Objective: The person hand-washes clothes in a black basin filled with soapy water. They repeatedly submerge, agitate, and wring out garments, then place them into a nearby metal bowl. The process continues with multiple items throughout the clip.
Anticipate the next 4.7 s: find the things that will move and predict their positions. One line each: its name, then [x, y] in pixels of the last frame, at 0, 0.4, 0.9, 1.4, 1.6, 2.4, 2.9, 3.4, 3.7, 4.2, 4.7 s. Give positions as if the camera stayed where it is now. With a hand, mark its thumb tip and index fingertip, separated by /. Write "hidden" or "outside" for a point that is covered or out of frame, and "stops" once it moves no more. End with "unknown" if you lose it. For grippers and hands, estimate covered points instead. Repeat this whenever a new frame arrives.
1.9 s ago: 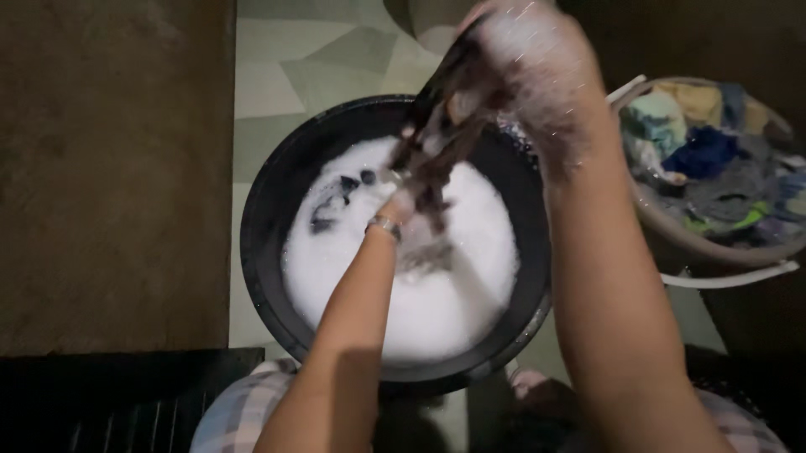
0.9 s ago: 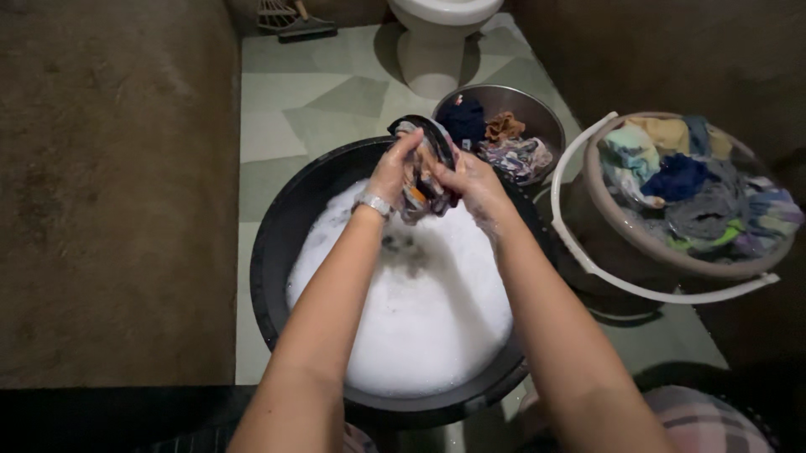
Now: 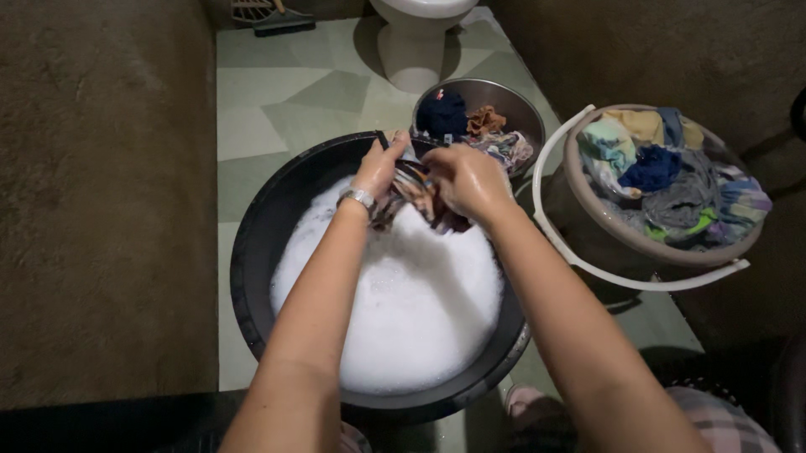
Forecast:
orange and blue patterned garment with black trim: [418, 195] [410, 194] [434, 175] [457, 192] [458, 201] [424, 184] [418, 212] [435, 186] [417, 179] [393, 193] [431, 154]
left hand: [402, 135]/[403, 138] [404, 127]/[417, 135] [427, 136]/[420, 136] [465, 181]/[453, 142] [480, 184]/[452, 177] [429, 146]/[443, 149] [429, 142]/[442, 167] [422, 119]/[441, 134] [401, 143]/[420, 137] [414, 145]/[428, 157] [391, 81]/[410, 99]
right hand: [434, 175]/[429, 161] [431, 176]/[432, 165] [477, 118]/[474, 117] [484, 97]/[483, 97] [489, 103]/[485, 102] [400, 120]/[413, 136] [430, 93]/[437, 125] [450, 147]/[442, 126] [434, 152]/[435, 145] [362, 152]/[387, 165] [443, 165]/[436, 156]

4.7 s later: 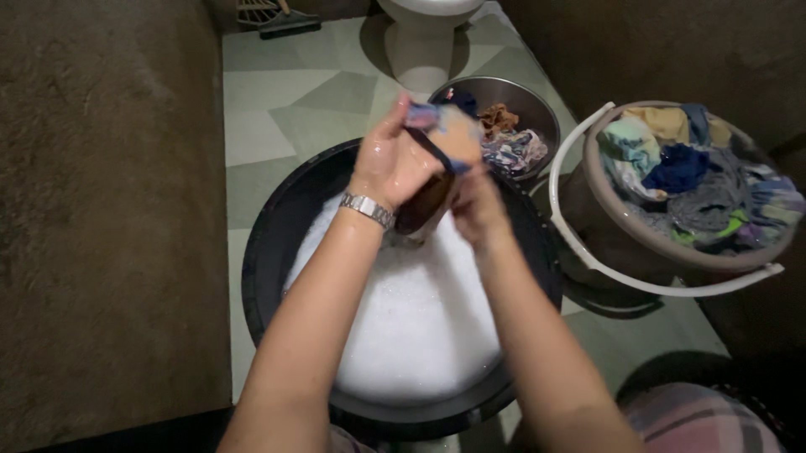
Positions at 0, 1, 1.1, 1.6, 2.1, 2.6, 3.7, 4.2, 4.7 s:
orange and blue patterned garment with black trim: [438, 164] [434, 199] [429, 199] [423, 198] [416, 196] [398, 171] [418, 228] [422, 262] [409, 273]
left hand: [396, 92]/[416, 110] [435, 151]/[440, 161] [420, 126]/[427, 141] [419, 160]/[428, 148] [427, 140]/[439, 136] [402, 117]/[423, 111] [438, 172]/[456, 177] [406, 238]/[408, 245] [416, 264]/[404, 259]
right hand: [451, 174]/[444, 164] [440, 148]/[456, 171] [456, 151]/[466, 163] [433, 139]/[429, 144] [461, 133]/[461, 125] [488, 155]/[442, 158] [410, 151]/[427, 176] [435, 236]/[448, 215] [421, 266]/[425, 252]

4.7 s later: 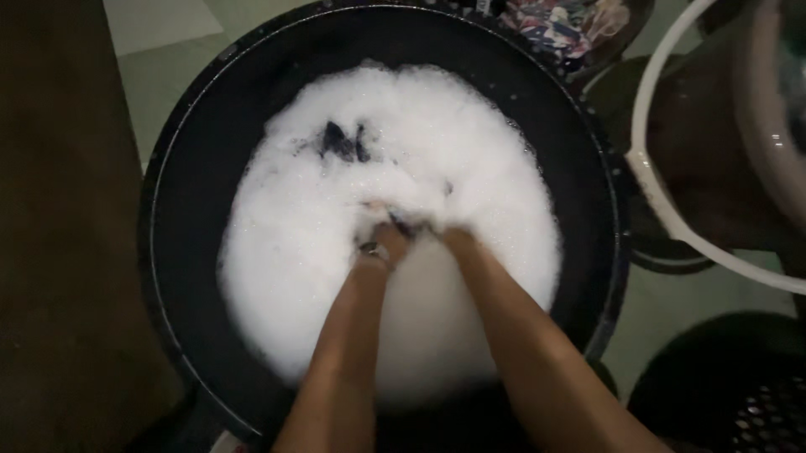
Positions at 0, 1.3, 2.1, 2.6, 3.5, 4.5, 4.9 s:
orange and blue patterned garment with black trim: [403, 224] [520, 165] [476, 180] [454, 220] [460, 196] [481, 203] [484, 228]
left hand: [413, 216]/[397, 206] [439, 229]/[420, 200] [400, 124]/[360, 86] [452, 72]/[493, 97] [474, 16]/[484, 57] [505, 109]/[504, 127] [504, 21]/[511, 84]
right hand: [419, 213]/[424, 193] outside [590, 158]/[614, 73] [429, 34]/[449, 74] [562, 78]/[516, 96] [527, 43]/[524, 56] [569, 116]/[535, 95]

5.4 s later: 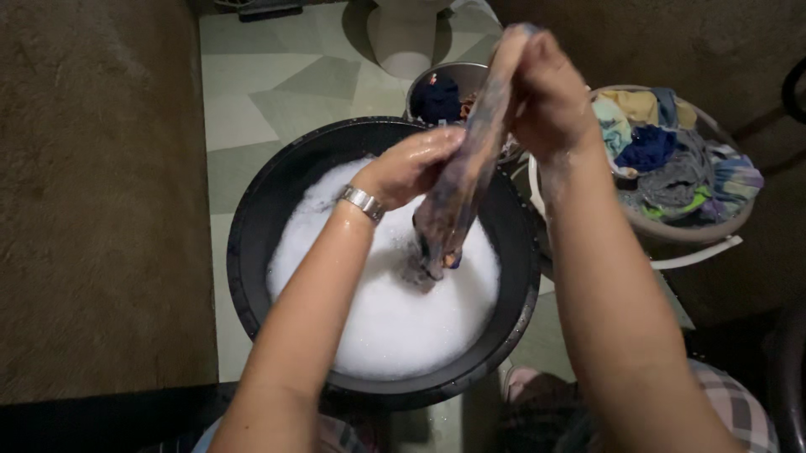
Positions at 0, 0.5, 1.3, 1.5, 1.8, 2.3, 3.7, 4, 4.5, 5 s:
orange and blue patterned garment with black trim: [466, 170] [438, 192] [425, 211] [406, 223] [438, 195] [420, 208] [450, 151] [456, 144] [443, 168] [407, 217]
left hand: [452, 138]/[472, 139] [453, 143]/[437, 151] [433, 143]/[440, 150] [407, 140]/[429, 160] [458, 117]/[450, 146] [413, 138]/[435, 143] [447, 142]/[441, 146] [419, 199]/[410, 173] [405, 114]/[430, 134] [420, 149]/[439, 163]
right hand: [540, 47]/[515, 53] [494, 107]/[489, 106] [412, 100]/[442, 136] [389, 137]/[415, 161] [481, 120]/[454, 137] [414, 131]/[419, 135] [507, 50]/[506, 68] [526, 48]/[536, 9] [510, 112]/[475, 85] [385, 146]/[400, 155]

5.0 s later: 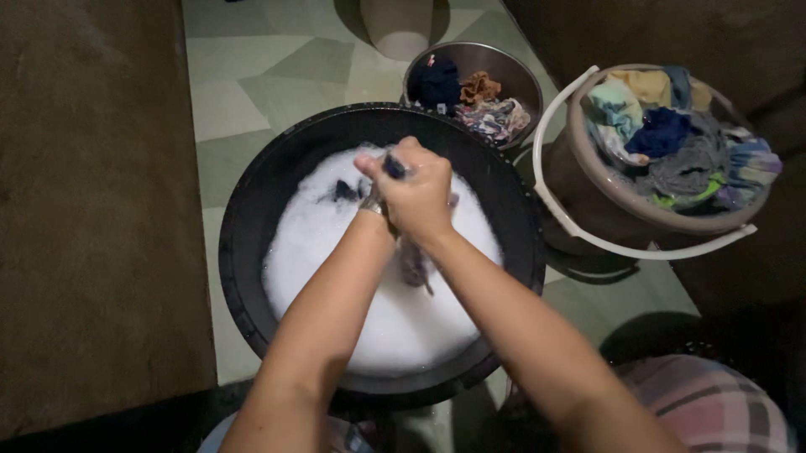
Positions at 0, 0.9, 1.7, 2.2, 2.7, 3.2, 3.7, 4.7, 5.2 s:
orange and blue patterned garment with black trim: [408, 214] [411, 207] [418, 193] [413, 185] [444, 178] [412, 206] [429, 180] [447, 163] [430, 171]
left hand: [420, 142]/[440, 156] [430, 136]/[447, 139] [424, 104]/[430, 126] [380, 82]/[390, 88] [388, 105]/[403, 122] [433, 144]/[447, 155] [396, 118]/[407, 121] [453, 208]/[441, 194] [405, 95]/[423, 97]
right hand: [383, 141]/[399, 150] [372, 105]/[390, 111] [466, 114]/[458, 122] [460, 176]/[460, 170] [523, 113]/[485, 106] [394, 132]/[423, 157] [478, 126]/[458, 110] [492, 52]/[468, 67] [432, 190]/[434, 180]

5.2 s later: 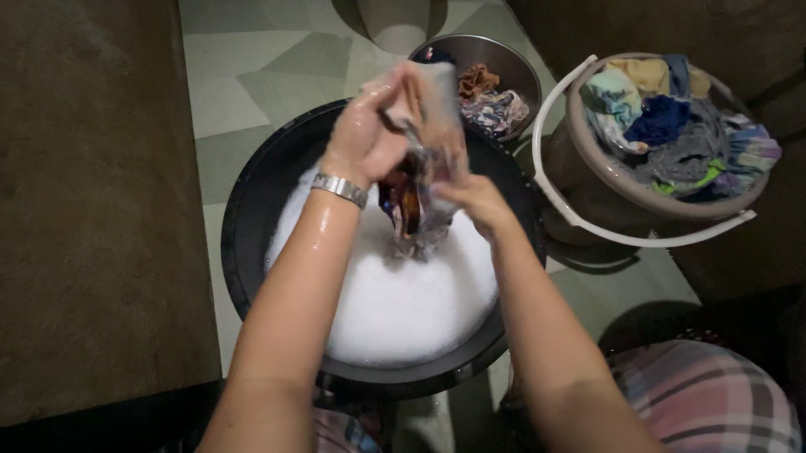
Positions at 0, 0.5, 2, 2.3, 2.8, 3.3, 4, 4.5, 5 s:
orange and blue patterned garment with black trim: [426, 164] [418, 176] [399, 198] [447, 176] [437, 175] [399, 192] [431, 180] [420, 168] [414, 211]
left hand: [399, 86]/[417, 88] [433, 143]/[436, 144] [426, 141]/[427, 150] [448, 95]/[477, 112] [406, 103]/[418, 106] [413, 135]/[425, 141] [442, 145]/[437, 142] [378, 95]/[399, 102] [406, 134]/[416, 138]
right hand: [428, 183]/[430, 173] [417, 99]/[427, 118] [379, 149]/[399, 162] [474, 89]/[480, 99] [460, 137]/[450, 124] [371, 141]/[404, 157] [495, 83]/[492, 84] [474, 137]/[456, 113] [386, 129]/[394, 138]

